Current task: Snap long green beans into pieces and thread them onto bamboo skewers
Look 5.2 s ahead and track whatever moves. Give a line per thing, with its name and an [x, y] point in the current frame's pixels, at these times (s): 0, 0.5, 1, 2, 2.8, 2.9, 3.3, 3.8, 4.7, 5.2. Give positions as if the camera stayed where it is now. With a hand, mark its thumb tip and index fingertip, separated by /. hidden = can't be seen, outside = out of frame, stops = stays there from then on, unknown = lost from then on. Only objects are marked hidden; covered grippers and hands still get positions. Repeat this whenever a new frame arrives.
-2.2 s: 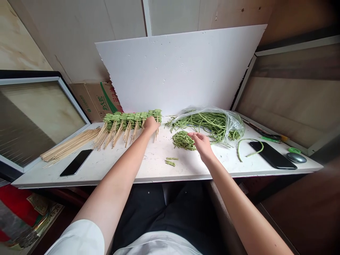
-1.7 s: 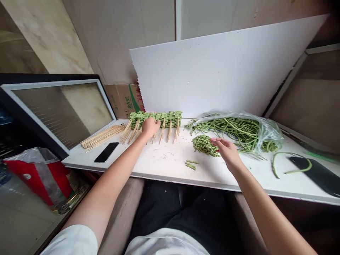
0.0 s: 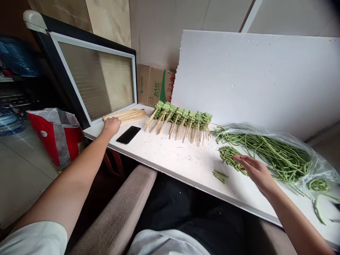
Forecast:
bamboo skewer: hidden hidden hidden [128, 102] [198, 136] [204, 140] [212, 146] [222, 154] stops
short green bean piece: [222, 174] [222, 174] [225, 169] [237, 165] [253, 161] [253, 160] [256, 156] [265, 158] [260, 158] [260, 157]
left hand: [119, 126]/[120, 126] [117, 124]/[119, 125] [119, 124]/[119, 126] [122, 118]/[123, 117] [198, 142]/[190, 152] [199, 143]/[191, 153] [196, 149]/[196, 153] [204, 153]/[204, 155] [200, 153]/[203, 155] [197, 153]/[203, 155]
right hand: [234, 157]/[231, 158] [223, 171]/[222, 171] [225, 169]/[224, 170] [234, 165]/[233, 164] [261, 161]/[250, 160] [262, 160]/[252, 158] [266, 160]/[257, 158] [277, 162]/[261, 157] [269, 165]/[261, 160] [270, 164]/[262, 160]

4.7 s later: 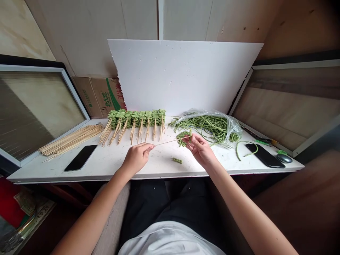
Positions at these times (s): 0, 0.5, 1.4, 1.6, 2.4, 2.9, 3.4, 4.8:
short green bean piece: [191, 134] [190, 134] [190, 134] [191, 134] [185, 142] [172, 146] [167, 142] [167, 144]
short green bean piece: [177, 160] [177, 160] [177, 160] [177, 160] [177, 160] [177, 160] [177, 159] [189, 136]
left hand: [151, 147]/[155, 148] [149, 148]/[155, 148] [145, 150]/[155, 147] [150, 146]/[153, 146] [151, 149]/[156, 151] [158, 151]/[160, 153] [153, 148]/[155, 150] [152, 149]/[155, 150]
right hand: [191, 137]/[190, 135] [191, 137]/[190, 135] [191, 137]/[189, 135] [191, 136]/[190, 135] [184, 141]/[184, 142] [177, 146]/[174, 147] [175, 162]/[176, 161] [191, 136]/[188, 137]

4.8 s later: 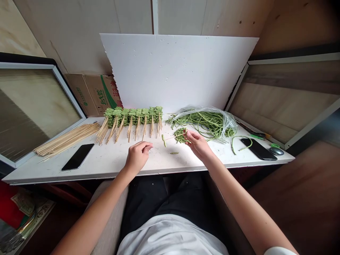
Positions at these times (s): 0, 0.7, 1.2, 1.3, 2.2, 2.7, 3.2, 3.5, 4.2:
short green bean piece: [186, 132] [187, 132] [188, 133] [187, 133] [186, 132] [185, 133] [184, 135] [183, 137] [169, 146]
left hand: [150, 145]/[153, 146] [148, 145]/[152, 147] [148, 145]/[152, 147] [148, 145]/[151, 147] [147, 145]/[151, 146] [146, 146]/[152, 147] [144, 148]/[152, 148] [143, 149]/[151, 148] [148, 151]/[156, 151]
right hand: [187, 132]/[184, 132] [188, 133]/[187, 133] [187, 134]/[187, 134] [187, 134]/[187, 133] [187, 133]/[186, 132] [185, 133]/[185, 134] [184, 134]/[184, 134] [182, 135]/[182, 135] [170, 145]/[170, 147]

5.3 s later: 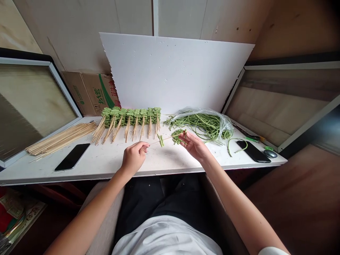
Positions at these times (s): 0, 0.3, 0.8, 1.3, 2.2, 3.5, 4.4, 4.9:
bamboo skewer: [162, 140] [163, 140] [162, 141] [163, 140] [163, 146] [154, 145] [146, 145] [137, 143]
short green bean piece: [160, 141] [160, 142] [159, 141] [160, 142] [165, 145] [152, 146] [144, 144] [134, 144]
short green bean piece: [162, 141] [162, 141] [162, 141] [162, 141] [167, 145] [154, 146] [146, 144] [136, 143]
short green bean piece: [184, 132] [184, 133] [181, 133] [179, 136] [168, 145] [155, 145] [147, 144] [137, 143]
long green bean: hidden hidden hidden hidden hidden [212, 126] [201, 82] [160, 120]
left hand: [143, 147]/[149, 147] [143, 148]/[149, 148] [142, 148]/[148, 147] [141, 149]/[149, 147] [144, 153]/[153, 151] [139, 149]/[142, 151] [134, 146]/[135, 149] [129, 133]/[129, 129]
right hand: [187, 134]/[183, 134] [186, 134]/[182, 133] [184, 135]/[182, 134] [182, 135]/[180, 134] [169, 146]/[169, 148] [212, 125]/[211, 126] [218, 69]/[220, 75] [182, 110]/[181, 115]

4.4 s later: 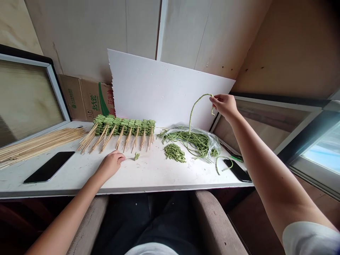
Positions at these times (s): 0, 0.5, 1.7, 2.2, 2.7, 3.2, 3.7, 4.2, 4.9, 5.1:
bamboo skewer: [137, 157] [131, 155] stops
short green bean piece: [135, 157] [127, 156] stops
short green bean piece: [137, 157] [129, 155] stops
short green bean piece: [138, 157] [131, 155] stops
long green bean: [194, 104] [157, 135] [136, 166] [119, 169] [119, 174] [120, 174] [121, 171] stops
small green bean tip: hidden hidden hidden hidden hidden hidden hidden hidden [152, 166] [161, 156]
left hand: [124, 158]/[125, 162] [124, 145]/[123, 140] [117, 160]/[120, 160] [147, 175]/[148, 162] [149, 170]/[149, 175] [152, 171]/[154, 171] [155, 173]/[155, 173] [152, 169]/[152, 172] [154, 168]/[151, 175] [153, 167]/[152, 169]
right hand: [209, 96]/[211, 101] [179, 129]/[177, 133] [155, 174]/[154, 173] [151, 173]/[151, 171] [155, 171]/[156, 166] [156, 171]/[156, 168] [154, 172]/[155, 172] [153, 168]/[153, 173] [152, 168]/[152, 169] [161, 157]/[160, 160]

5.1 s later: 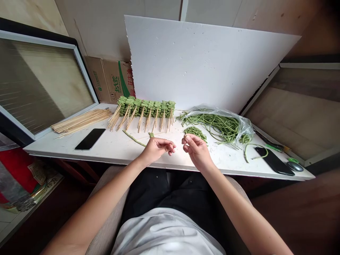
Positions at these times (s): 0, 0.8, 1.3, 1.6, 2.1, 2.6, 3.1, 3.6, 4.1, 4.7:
small green bean tip: [185, 137] [204, 133] hidden hidden hidden hidden hidden hidden hidden hidden
left hand: [177, 146]/[175, 149] [177, 147]/[175, 146] [177, 149]/[177, 148] [180, 153]/[177, 149] [176, 149]/[177, 149] [175, 151]/[176, 157] [176, 151]/[176, 156] [174, 153]/[175, 160] [174, 155]/[174, 161] [174, 151]/[179, 149]
right hand: [186, 137]/[183, 141] [204, 135]/[203, 134] [204, 131]/[204, 129] [181, 153]/[178, 144] [178, 152]/[176, 149] [178, 151]/[175, 153] [178, 152]/[179, 152] [180, 155]/[179, 155] [180, 155]/[180, 157] [180, 148]/[181, 146]

